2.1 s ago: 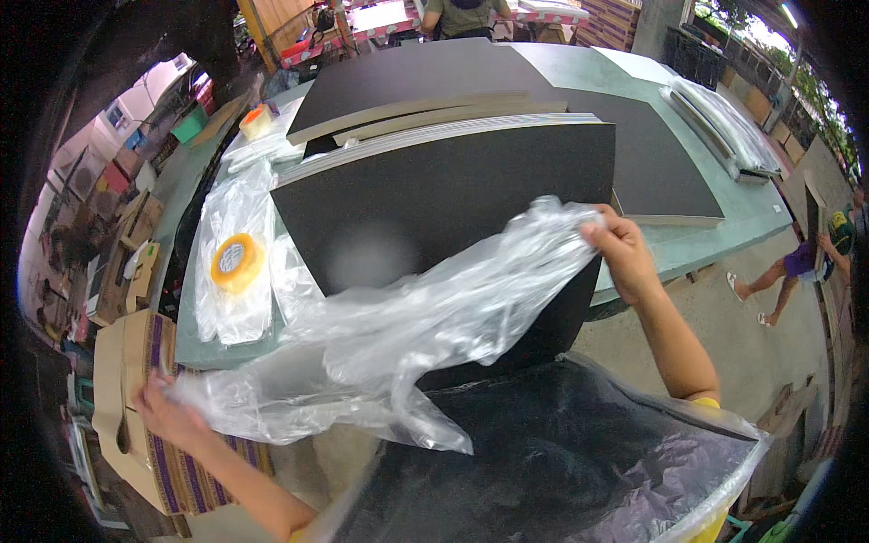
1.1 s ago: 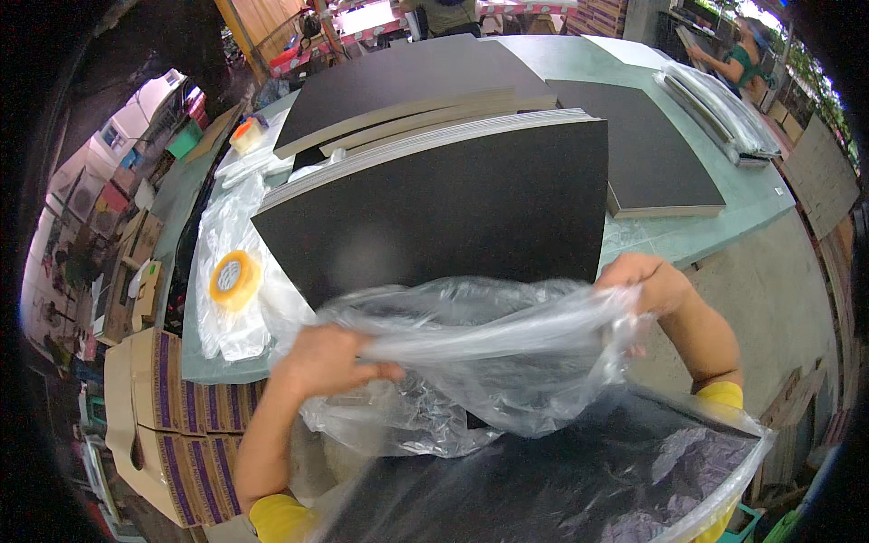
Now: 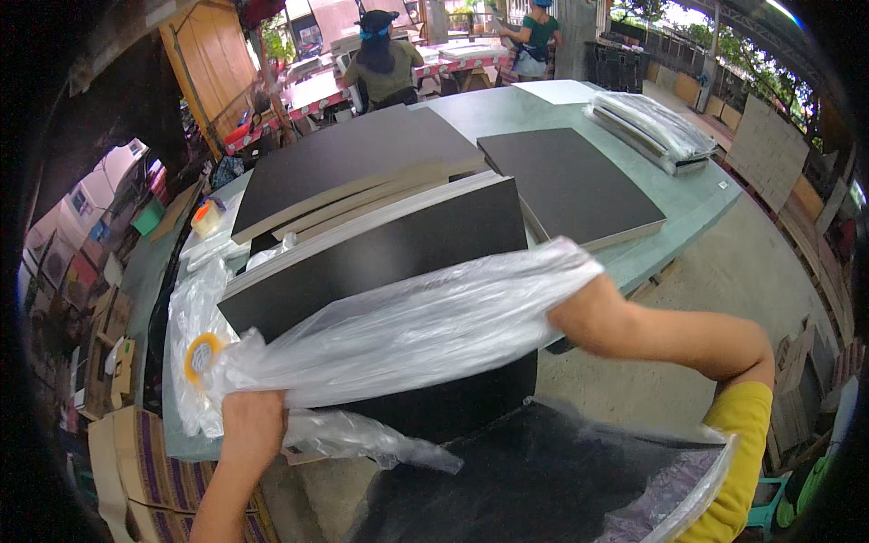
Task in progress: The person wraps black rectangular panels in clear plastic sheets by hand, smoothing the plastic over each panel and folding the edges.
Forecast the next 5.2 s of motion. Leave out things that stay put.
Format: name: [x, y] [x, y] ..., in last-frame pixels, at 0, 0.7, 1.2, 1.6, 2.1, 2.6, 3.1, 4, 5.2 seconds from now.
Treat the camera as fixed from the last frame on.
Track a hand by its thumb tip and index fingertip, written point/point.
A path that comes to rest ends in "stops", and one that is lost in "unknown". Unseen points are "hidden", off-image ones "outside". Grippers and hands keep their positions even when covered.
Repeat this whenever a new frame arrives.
clear plastic bag: [414, 326] [375, 327] [362, 292] [339, 326] [427, 408] [474, 450] [495, 470] [536, 500] [479, 517]
clear plastic bag: [367, 438] [367, 438] [367, 438] [367, 438] [367, 438] [367, 438] [367, 438] [367, 438] [406, 421]
black and white panel: [407, 271] [407, 271] [392, 322] [392, 344] [432, 413] [476, 448] [497, 469] [537, 499] [479, 517]
left hand: [282, 403]/[280, 401] [223, 386]/[213, 371] [231, 352]/[227, 319] [219, 368]/[209, 338] [289, 449]/[295, 443] [366, 483]/[374, 484] [360, 469]/[366, 472] [443, 498]/[453, 486] [318, 377]/[325, 378]
right hand: [560, 311]/[552, 299] [512, 252]/[490, 220] [557, 226]/[527, 191] [589, 255]/[563, 220] [561, 364]/[550, 352] [547, 410]/[549, 410] [538, 379]/[539, 385] [532, 492]/[500, 492] [473, 430]/[477, 414]

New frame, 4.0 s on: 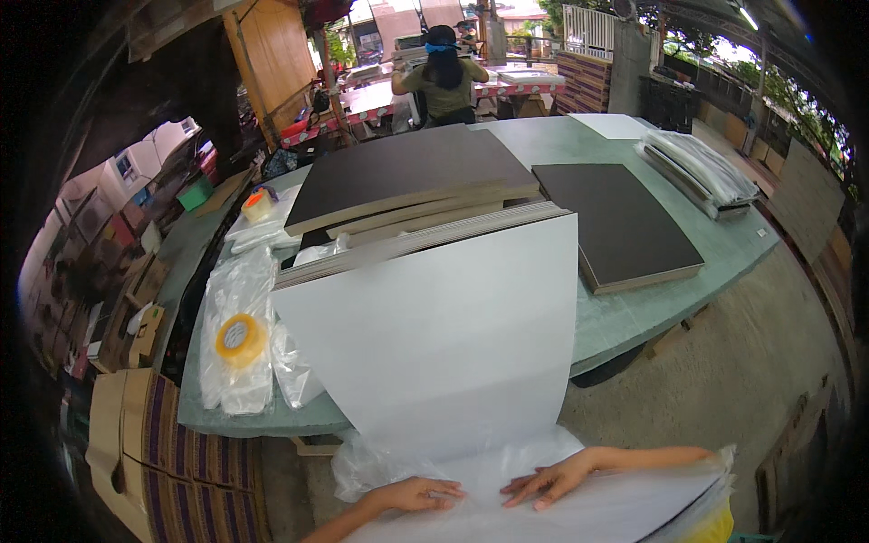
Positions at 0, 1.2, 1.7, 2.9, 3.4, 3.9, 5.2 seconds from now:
clear plastic bag: [543, 519] [495, 520] stops
clear plastic bag: [394, 462] [435, 425] [430, 409] [425, 415] [455, 415] [401, 404] [458, 419]
black and white panel: [543, 519] [495, 520] stops
left hand: [451, 506]/[463, 496] [361, 369]/[366, 372] [363, 373]/[365, 369] [487, 434]/[479, 435] [438, 426]/[432, 425] [471, 458]/[472, 451] [353, 396]/[370, 402]
right hand: [541, 511]/[509, 508] [499, 441]/[504, 427] [520, 433]/[512, 395] [483, 389]/[493, 422] [487, 400]/[487, 409] [502, 383]/[504, 386] [566, 372]/[566, 415]

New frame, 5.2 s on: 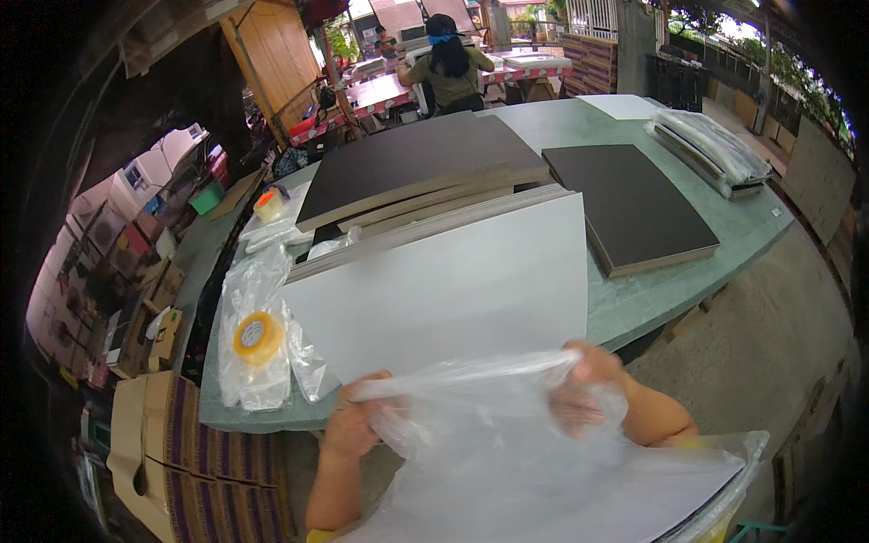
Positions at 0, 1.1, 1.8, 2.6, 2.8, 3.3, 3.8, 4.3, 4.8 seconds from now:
clear plastic bag: [475, 407] [456, 360] [441, 449] [537, 399] [388, 357] [418, 295] [480, 419] [532, 483] [529, 489]
black and white panel: [455, 299] [455, 299] [455, 299] [455, 299] [455, 299] [442, 345] [486, 426] [535, 483] [529, 489]
left hand: [369, 386]/[386, 392] [341, 416]/[340, 401] [364, 400]/[362, 371] [363, 504]/[377, 492] [260, 352]/[240, 342] [272, 340]/[269, 312] [355, 447]/[357, 438] [383, 450]/[384, 446] [421, 476]/[425, 469]
right hand: [584, 357]/[585, 402] [603, 349]/[582, 325] [610, 487]/[606, 479] [694, 172]/[692, 144] [619, 292]/[578, 264] [634, 239]/[625, 218] [615, 371]/[609, 362] [598, 389]/[600, 390] [567, 458]/[553, 455]

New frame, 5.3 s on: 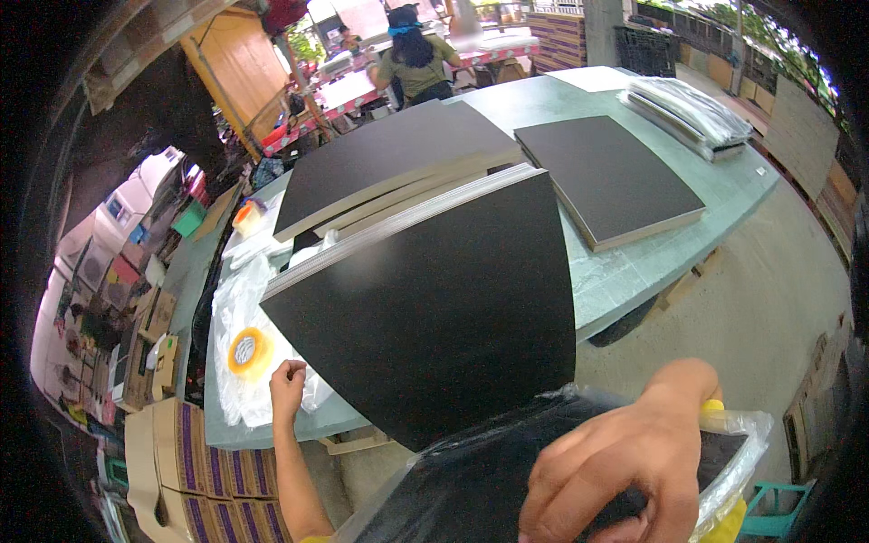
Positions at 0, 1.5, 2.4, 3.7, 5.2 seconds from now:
clear plastic bag: [489, 489] [489, 489] [549, 480] [554, 489] [523, 496]
clear plastic bag: hidden hidden hidden [250, 333] [471, 377]
left hand: [301, 372]/[303, 368] [338, 360]/[327, 352] [333, 363]/[327, 359] [209, 339]/[206, 327] [468, 395]/[449, 360]
right hand: outside [574, 496]/outside [489, 485]/[464, 485] [513, 439]/[509, 428] [485, 381]/[472, 359]

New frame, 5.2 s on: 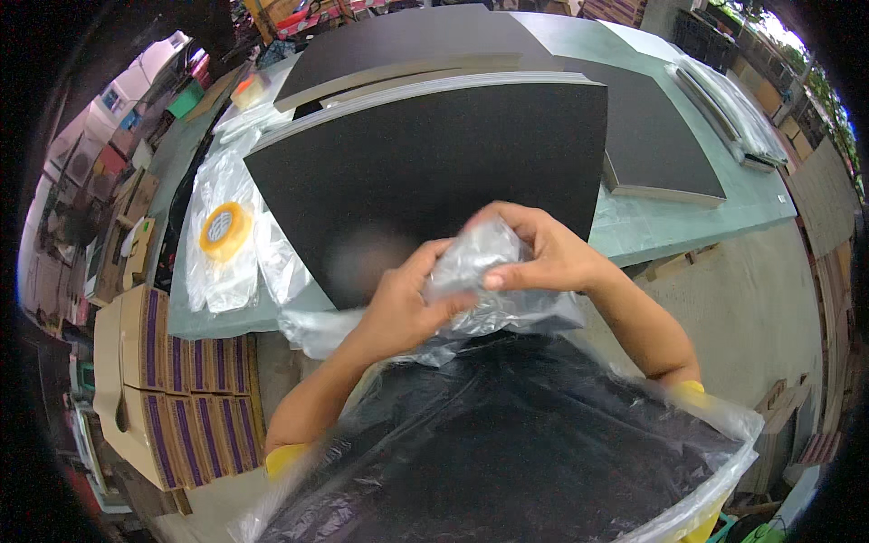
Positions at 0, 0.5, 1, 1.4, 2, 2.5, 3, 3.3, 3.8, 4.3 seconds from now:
clear plastic bag: [475, 278] [452, 283] [442, 277] [443, 292] [520, 261] [455, 315] [460, 307] [411, 307] [386, 260] [457, 310]
left hand: [469, 299]/[454, 254] [429, 255]/[431, 257] [397, 255]/[396, 257] [479, 293]/[456, 245] [322, 393]/[323, 390] [318, 285]/[324, 278] [340, 259]/[339, 269] [471, 304]/[456, 305] [440, 324]/[428, 296] [447, 304]/[460, 310]
right hand: [493, 286]/[479, 258] [486, 337]/[457, 256] [506, 280]/[497, 274] [480, 251]/[487, 270] [698, 147]/[680, 149] [530, 224]/[513, 223] [540, 216]/[537, 243] [492, 236]/[498, 278] [550, 246]/[542, 235] [530, 384]/[500, 371]

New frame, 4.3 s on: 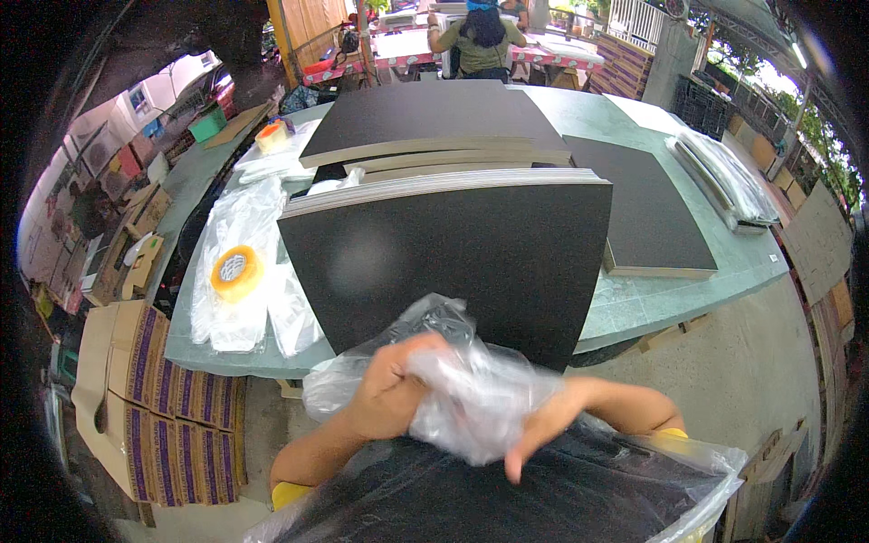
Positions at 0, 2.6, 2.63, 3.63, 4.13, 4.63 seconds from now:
clear plastic bag: [462, 387] [496, 337] [473, 312] [479, 307] [468, 409] [513, 483]
black and white panel: [448, 265] [448, 265] [448, 265] [461, 348] [461, 411] [508, 483]
left hand: [455, 383]/[464, 387] [348, 399]/[343, 392] [327, 372]/[323, 366] [234, 323]/[222, 287] [324, 411]/[338, 405] [346, 414]/[343, 413]
right hand: [523, 450]/[496, 439] [656, 238]/[644, 207] [660, 246]/[647, 215] [672, 267]/[667, 241] [572, 393]/[563, 385] [566, 393]/[564, 389]

